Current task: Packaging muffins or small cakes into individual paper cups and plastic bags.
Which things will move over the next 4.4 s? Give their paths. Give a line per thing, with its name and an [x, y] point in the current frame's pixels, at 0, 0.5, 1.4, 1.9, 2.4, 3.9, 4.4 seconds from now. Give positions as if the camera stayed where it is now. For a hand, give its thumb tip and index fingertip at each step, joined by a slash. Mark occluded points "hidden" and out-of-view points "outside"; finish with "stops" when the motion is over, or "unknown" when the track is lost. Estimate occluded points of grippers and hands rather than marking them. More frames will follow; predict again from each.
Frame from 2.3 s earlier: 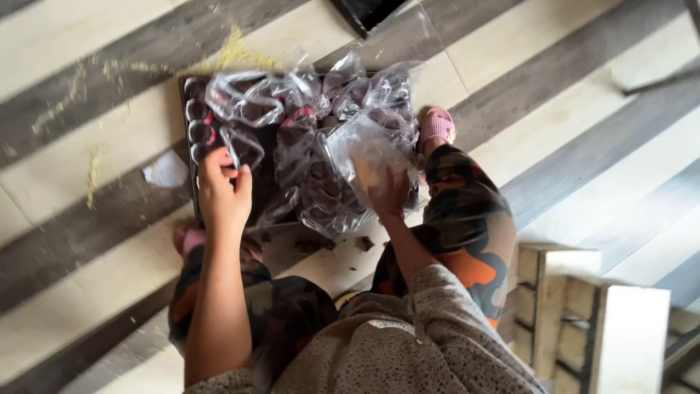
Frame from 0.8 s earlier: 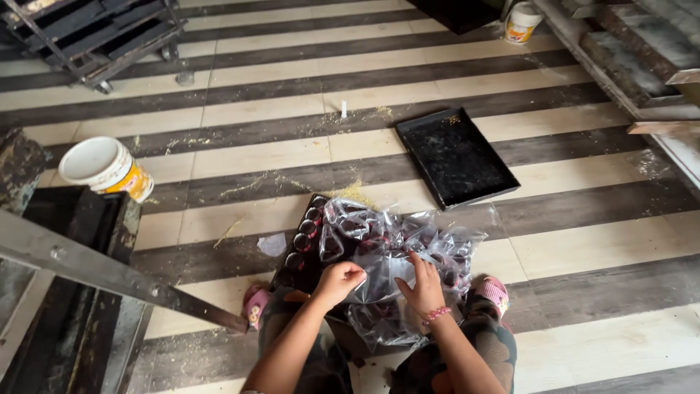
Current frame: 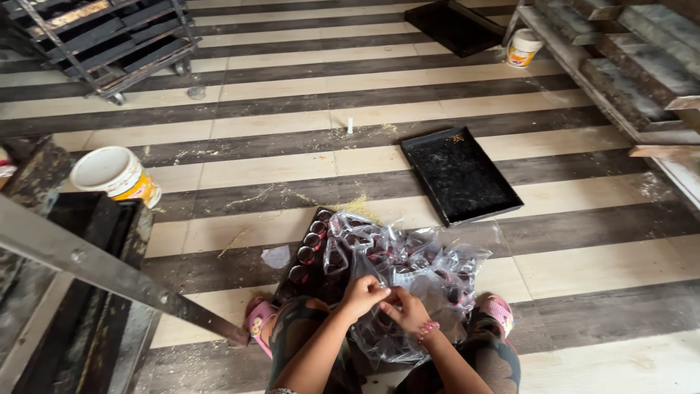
clear plastic bag: [392, 290] [390, 296] [392, 292] [384, 288] [389, 276] [384, 275] [379, 260]
left hand: [389, 290]/[378, 292] [369, 295]/[364, 291] [375, 276]/[374, 281] [356, 266]/[356, 275] [389, 294]/[396, 300] [379, 257]/[389, 258] [384, 295]/[397, 290]
right hand: [382, 305]/[388, 294] [405, 287]/[407, 286] [412, 281]/[416, 269] [406, 289]/[408, 275] [389, 291]/[387, 276] [409, 307]/[404, 298] [350, 317]/[351, 313]

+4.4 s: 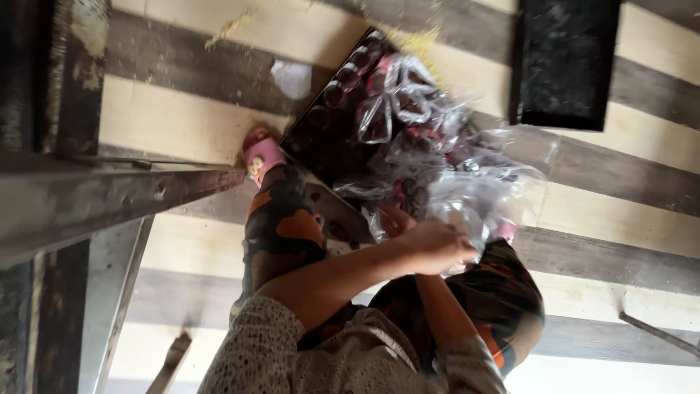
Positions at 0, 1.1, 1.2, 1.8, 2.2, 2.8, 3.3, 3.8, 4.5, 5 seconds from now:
clear plastic bag: [465, 206] [470, 148] [470, 144] [465, 135] [437, 139] [439, 186] [477, 207] [462, 204] [483, 205] [458, 195]
pair of muffins in red striped cups: hidden [342, 156] [342, 157] [379, 184] [451, 239] [429, 257] [443, 259] [432, 258] [464, 256] [439, 253]
left hand: [455, 252]/[471, 252] [482, 202]/[493, 186] [480, 198]/[488, 184] [485, 184]/[494, 178] [464, 179]/[466, 174] [432, 227]/[433, 223] [442, 236]/[433, 228] [437, 235]/[433, 225] [426, 251]/[422, 241] [424, 230]/[424, 233]
right hand: [381, 215]/[381, 207] [315, 176]/[306, 143] [318, 177]/[308, 149] [377, 181]/[386, 164] [458, 240]/[474, 216] [427, 250]/[447, 221] [448, 255]/[469, 234] [437, 256]/[456, 232] [486, 258]/[475, 226] [462, 256]/[456, 223]

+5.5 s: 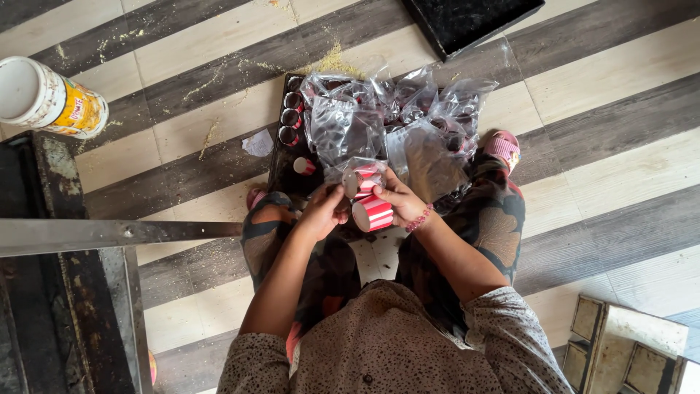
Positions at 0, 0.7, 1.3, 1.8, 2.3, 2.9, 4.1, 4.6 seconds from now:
clear plastic bag: [348, 140] [349, 144] [340, 150] [341, 154] [345, 150] [346, 146] [348, 157] [358, 128]
pair of muffins in red striped cups: [369, 198] [379, 204] [366, 212] [368, 212] [373, 208] [375, 203] [384, 188] [392, 166]
left hand: [339, 186]/[347, 189] [361, 234]/[356, 228] [354, 212]/[352, 202] [355, 208]/[355, 202] [357, 217]/[350, 216] [354, 216]/[355, 197] [373, 219]/[361, 199] [384, 195]/[379, 199]
right hand: [377, 187]/[369, 165] [390, 191]/[379, 167] [365, 210]/[364, 180] [370, 208]/[367, 178] [377, 199]/[370, 173] [381, 193]/[374, 168] [388, 178]/[390, 149] [402, 155]/[407, 142]

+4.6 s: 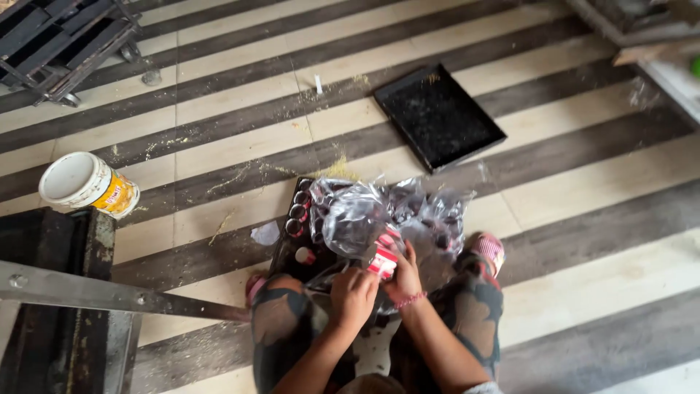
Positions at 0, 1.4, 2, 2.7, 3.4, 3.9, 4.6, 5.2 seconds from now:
clear plastic bag: [357, 222] [380, 257] [372, 274] [330, 266] [331, 269] [328, 252] [317, 258] [317, 258]
pair of muffins in red striped cups: [384, 255] [380, 245] [368, 258] hidden hidden hidden hidden hidden
clear plastic bag: [429, 260] [429, 260] [429, 260] [429, 260] [429, 260] [429, 260] [429, 260] [405, 269]
left hand: [376, 278]/[372, 280] [412, 317]/[404, 314] [393, 327]/[391, 310] [260, 209]/[260, 208] [261, 209]/[260, 207] [258, 207]/[258, 205] [280, 207]/[278, 205] [290, 209]/[288, 206]
right hand: [393, 247]/[398, 238] [384, 253]/[418, 230] [397, 254]/[395, 237] [330, 250]/[333, 249] [320, 268]/[322, 260] [314, 264]/[325, 244] [409, 320]/[418, 306] [401, 286]/[405, 296]

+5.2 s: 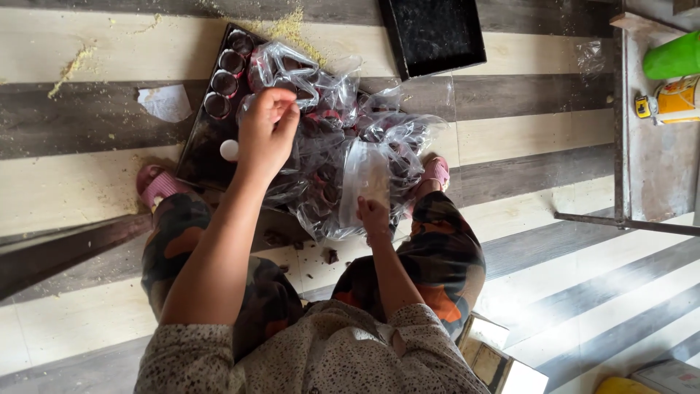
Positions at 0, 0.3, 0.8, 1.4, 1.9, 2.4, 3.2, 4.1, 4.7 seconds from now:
clear plastic bag: [366, 181] [368, 181] [362, 211] [364, 198] [364, 204] [365, 190] [372, 193] [390, 179] [233, 63]
left hand: [297, 105]/[292, 97] [340, 151]/[336, 143] [354, 184]/[357, 179] [367, 201]/[366, 195] [364, 196]/[354, 189] [348, 175]/[338, 179] [357, 166]/[353, 175] [395, 215]/[389, 212] [345, 112]/[349, 98]
right hand: [358, 198]/[359, 207] [369, 195]/[369, 187] [393, 178]/[391, 181] [376, 190]/[367, 183] [372, 194]/[365, 187] [380, 182]/[382, 177] [405, 175]/[403, 169] [422, 163]/[403, 134] [335, 130]/[317, 124]

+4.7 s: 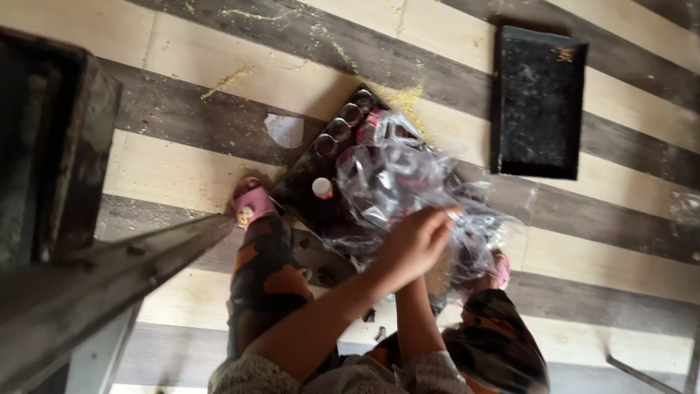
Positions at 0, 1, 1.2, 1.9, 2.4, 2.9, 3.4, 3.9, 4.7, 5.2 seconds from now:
clear plastic bag: [399, 186] [429, 157] [434, 159] [431, 157] [429, 189] [435, 248] [427, 238] [453, 235] [441, 234] [411, 218]
pair of muffins in red striped cups: [332, 138] [338, 147] [335, 147] [343, 153] [362, 201] [431, 320] [420, 316] [454, 289] [454, 237] [401, 219]
left hand: [450, 223]/[456, 211] [463, 203]/[469, 197] [470, 213]/[478, 203] [462, 207]/[469, 197] [447, 220]/[452, 209] [427, 221]/[427, 216] [436, 269]/[434, 262] [445, 289]/[448, 266] [461, 305]/[455, 302] [434, 230]/[431, 218]
right hand: [419, 217]/[404, 205] [332, 164]/[334, 150] [333, 160]/[333, 156] [338, 157]/[338, 154] [380, 211]/[379, 208] [426, 314]/[432, 311] [421, 305]/[425, 301] [450, 281]/[456, 285] [443, 240]/[456, 236] [415, 232]/[416, 230]

